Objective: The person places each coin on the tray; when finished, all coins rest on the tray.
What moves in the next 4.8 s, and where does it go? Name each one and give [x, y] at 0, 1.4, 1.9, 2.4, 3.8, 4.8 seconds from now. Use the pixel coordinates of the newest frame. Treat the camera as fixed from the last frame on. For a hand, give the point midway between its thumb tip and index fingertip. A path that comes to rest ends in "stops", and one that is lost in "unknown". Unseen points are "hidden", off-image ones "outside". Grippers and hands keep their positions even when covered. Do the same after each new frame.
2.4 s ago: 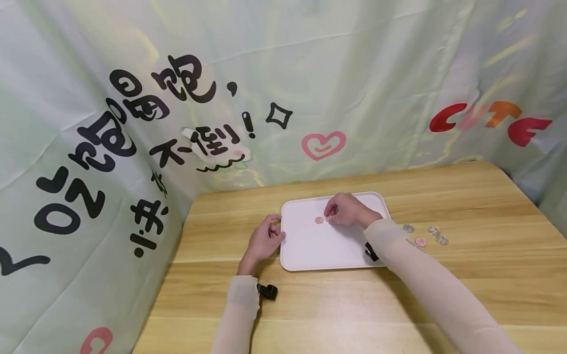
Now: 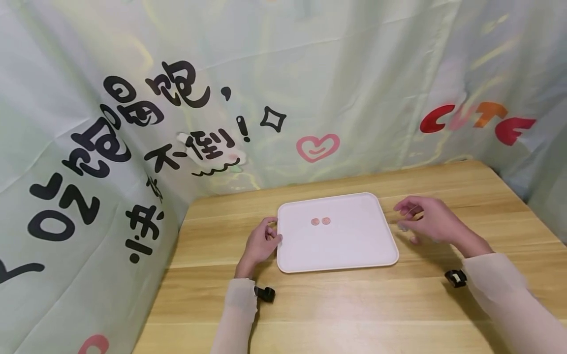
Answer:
right hand: [401, 219] [419, 243] stops

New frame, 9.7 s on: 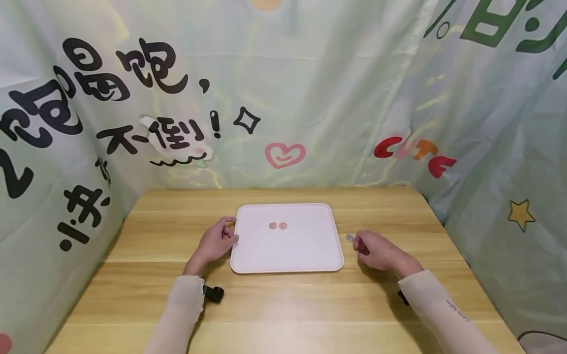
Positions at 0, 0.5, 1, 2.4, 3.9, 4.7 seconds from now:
right hand: [363, 254] [363, 253] [363, 254] [364, 252] [354, 240] [354, 244]

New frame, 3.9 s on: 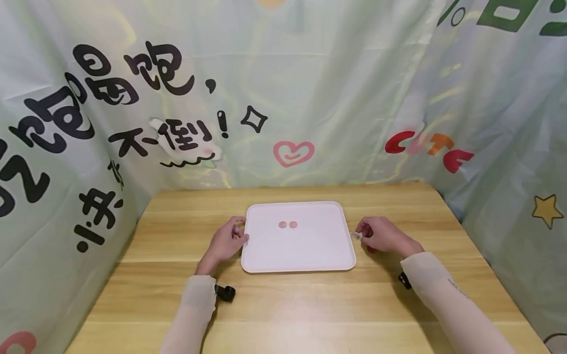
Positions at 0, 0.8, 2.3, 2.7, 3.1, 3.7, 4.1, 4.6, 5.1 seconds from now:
silver coin: [359, 235] hidden hidden hidden [375, 256] stops
right hand: [366, 239] [366, 242] [367, 254] [367, 253] [379, 244] [401, 241] [403, 249] [401, 251] [399, 253]

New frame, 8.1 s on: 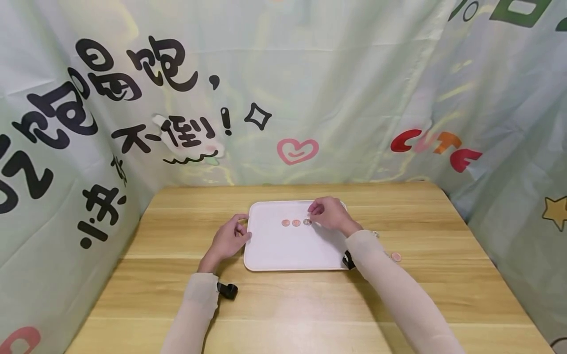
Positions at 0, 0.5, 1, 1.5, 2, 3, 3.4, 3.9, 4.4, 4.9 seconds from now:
silver coin: [376, 234] [376, 234] [376, 234] [376, 234] [373, 234] [369, 235] [358, 234] [336, 229] [308, 230] [290, 230]
right hand: [315, 217] [341, 213] [363, 222] [376, 235] [378, 237] [373, 237] [363, 232] [343, 227] [312, 228] [294, 227]

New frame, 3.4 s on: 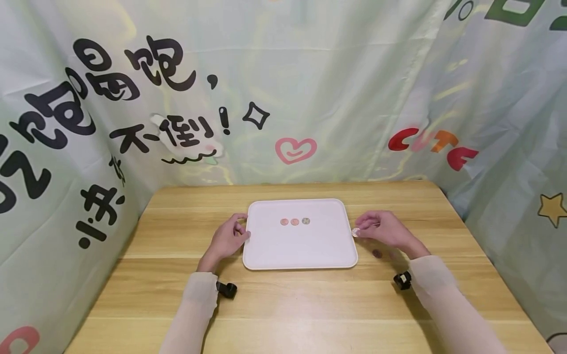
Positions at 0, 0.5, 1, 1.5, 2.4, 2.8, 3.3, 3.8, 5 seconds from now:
silver coin: [356, 232] [334, 228] [306, 229] [289, 229] [285, 231] stops
right hand: [361, 230] [341, 226] [311, 227] [293, 226] [289, 227] [296, 223] [314, 224] [332, 226] [369, 240]

